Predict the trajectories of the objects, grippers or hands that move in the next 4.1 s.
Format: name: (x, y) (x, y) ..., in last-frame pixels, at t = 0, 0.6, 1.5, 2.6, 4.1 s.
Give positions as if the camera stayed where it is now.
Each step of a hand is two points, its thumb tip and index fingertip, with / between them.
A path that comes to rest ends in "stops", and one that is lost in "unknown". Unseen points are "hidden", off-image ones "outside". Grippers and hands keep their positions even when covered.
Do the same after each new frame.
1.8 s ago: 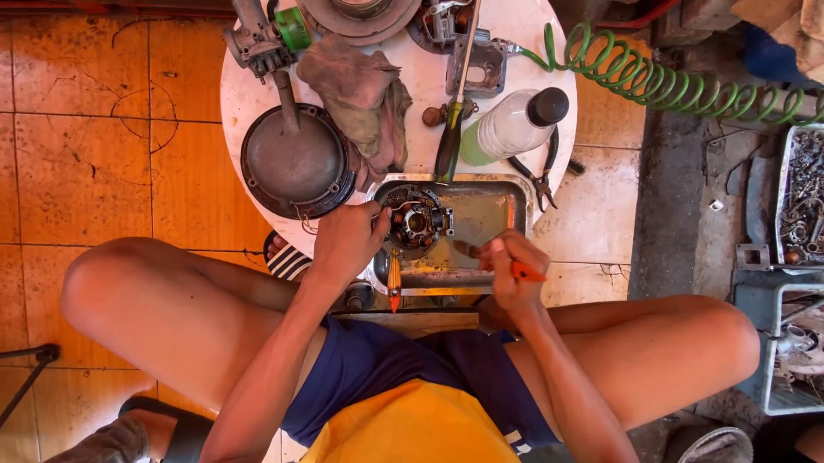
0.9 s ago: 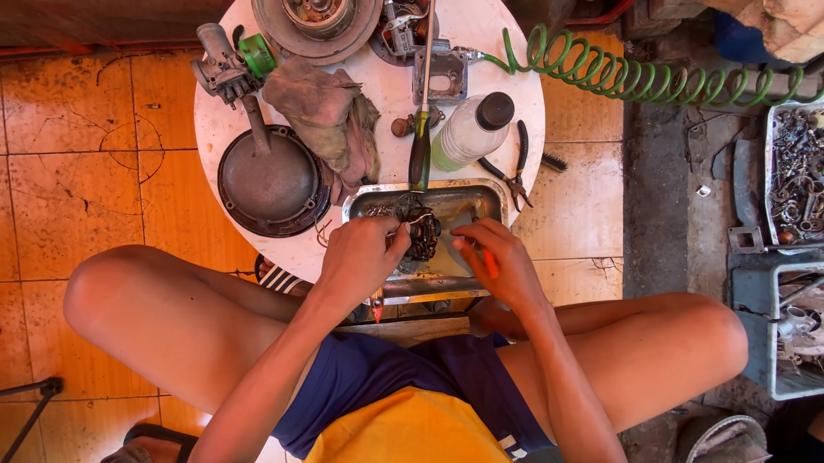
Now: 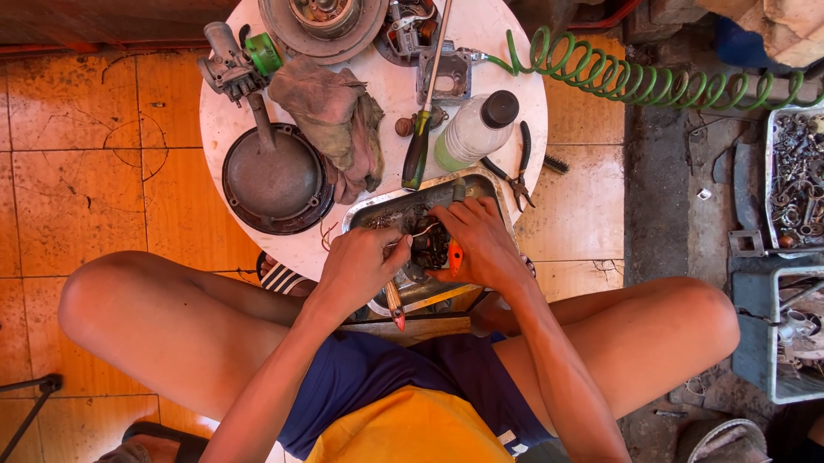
orange-handled paintbrush: (456, 253) (439, 242) (501, 245) (435, 209) (465, 255)
left hand: (396, 235)/(384, 256) (390, 241)/(381, 257) (376, 253)/(371, 255) (382, 253)/(379, 261) (382, 250)/(379, 259)
right hand: (429, 270)/(424, 201) (435, 269)/(426, 202) (488, 221)/(479, 237) (411, 185)/(419, 213) (447, 229)/(440, 254)

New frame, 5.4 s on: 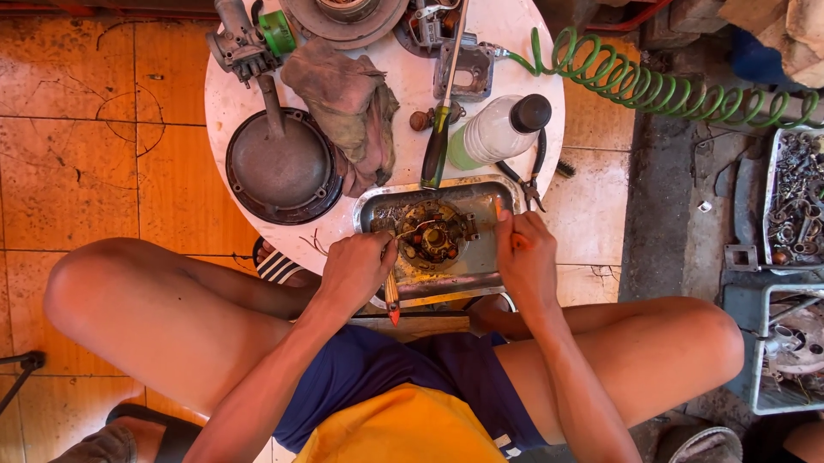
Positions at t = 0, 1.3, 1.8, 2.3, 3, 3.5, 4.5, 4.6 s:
orange-handled paintbrush: (511, 238) (435, 302) (443, 304) (459, 302) (497, 276) (444, 215) stops
left hand: (388, 244)/(387, 252) (394, 242)/(391, 253) (393, 238)/(389, 248) (391, 238)/(389, 245) (394, 242)/(390, 250) (390, 255)/(391, 258) (389, 264)/(397, 243) (393, 266)/(399, 249)
right hand: (508, 211)/(503, 242) (414, 282)/(425, 292) (421, 284)/(430, 297) (437, 281)/(444, 295) (481, 242)/(460, 259) (417, 197)/(422, 225) (418, 201)/(422, 220) (417, 198)/(421, 216)

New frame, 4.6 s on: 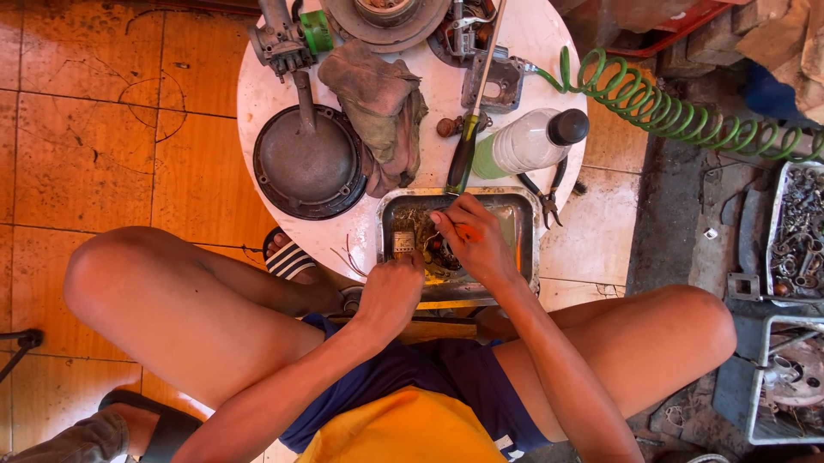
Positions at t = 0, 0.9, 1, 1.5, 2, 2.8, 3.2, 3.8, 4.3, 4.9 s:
orange-handled paintbrush: (466, 231) (448, 223) (444, 223) (454, 222) (467, 234) (493, 219) (494, 210) (486, 213) (475, 208) (491, 225)
right hand: (438, 209)/(439, 227) (423, 205)/(439, 231) (420, 203)/(441, 231) (429, 201)/(444, 229) (442, 210)/(442, 227) (474, 194)/(467, 219) (475, 186)/(469, 216) (462, 191)/(467, 218) (452, 192)/(459, 211) (467, 199)/(468, 223)

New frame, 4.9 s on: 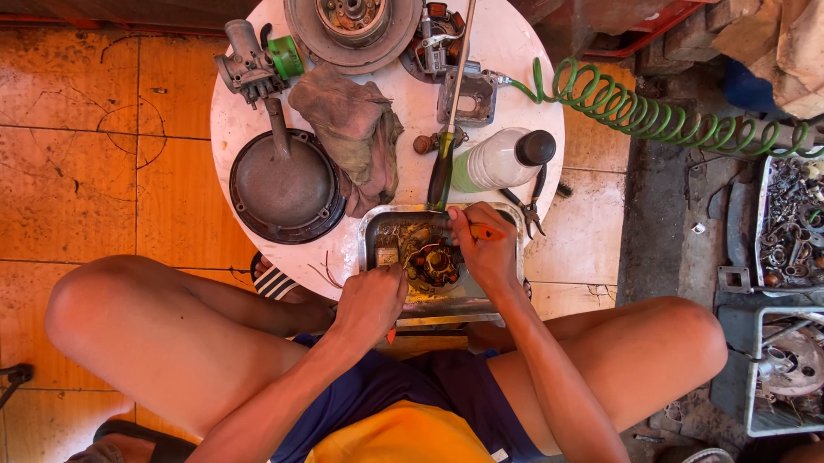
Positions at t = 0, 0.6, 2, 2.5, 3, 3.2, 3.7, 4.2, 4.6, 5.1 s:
orange-handled paintbrush: (474, 233) (493, 234) (523, 255) (515, 269) (522, 258) (526, 262) (527, 263) (503, 281) (502, 283) (512, 279)
right hand: (448, 209)/(451, 232) (478, 207)/(474, 228) (514, 227)/(505, 252) (495, 242)/(490, 252) (508, 234)/(495, 252) (517, 237)/(502, 254) (525, 239)/(510, 257) (494, 256)/(476, 275) (483, 257)/(476, 276) (511, 254)/(495, 275)

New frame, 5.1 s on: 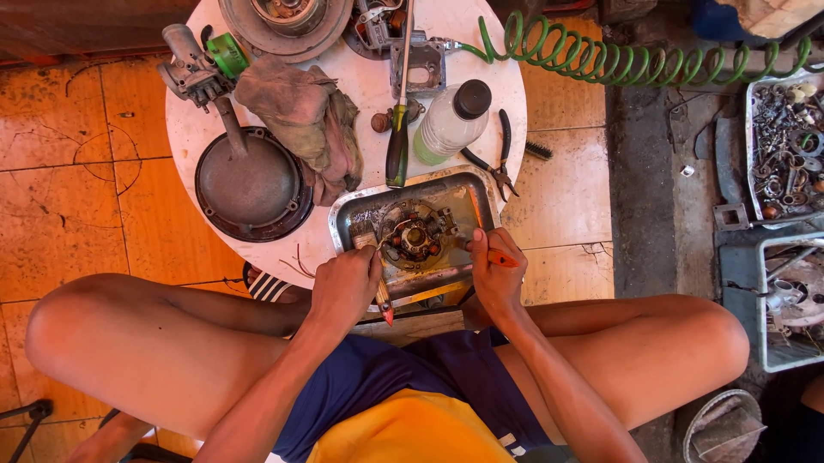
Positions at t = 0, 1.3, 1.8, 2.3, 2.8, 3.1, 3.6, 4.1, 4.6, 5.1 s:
orange-handled paintbrush: (487, 253) (476, 262) (479, 256) (474, 280) (481, 273) (476, 284) (479, 273) (488, 259) (460, 260) (453, 249)
right hand: (481, 228)/(470, 252) (452, 237)/(450, 252) (458, 234)/(460, 257) (453, 254)/(449, 273) (464, 247)/(459, 264) (455, 258)/(448, 272) (461, 246)/(455, 267) (482, 233)/(475, 260) (433, 237)/(428, 256) (424, 231)/(427, 247)

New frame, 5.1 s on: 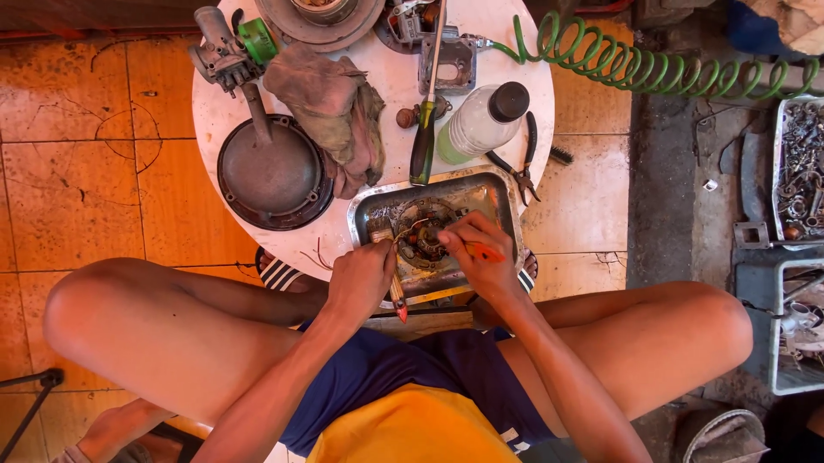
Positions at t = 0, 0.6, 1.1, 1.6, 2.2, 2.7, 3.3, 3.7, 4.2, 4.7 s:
orange-handled paintbrush: (470, 248) (465, 242) (457, 246) (436, 240) (522, 229) (497, 237) (458, 236) (468, 232) (462, 228) (453, 226)
right hand: (442, 228)/(444, 244) (442, 226)/(441, 237) (427, 241)/(431, 244) (420, 215)/(426, 225) (490, 222)/(494, 233) (462, 220)/(470, 222) (429, 220)/(439, 230) (429, 210)/(442, 225) (429, 207)/(443, 227) (433, 204)/(445, 229)

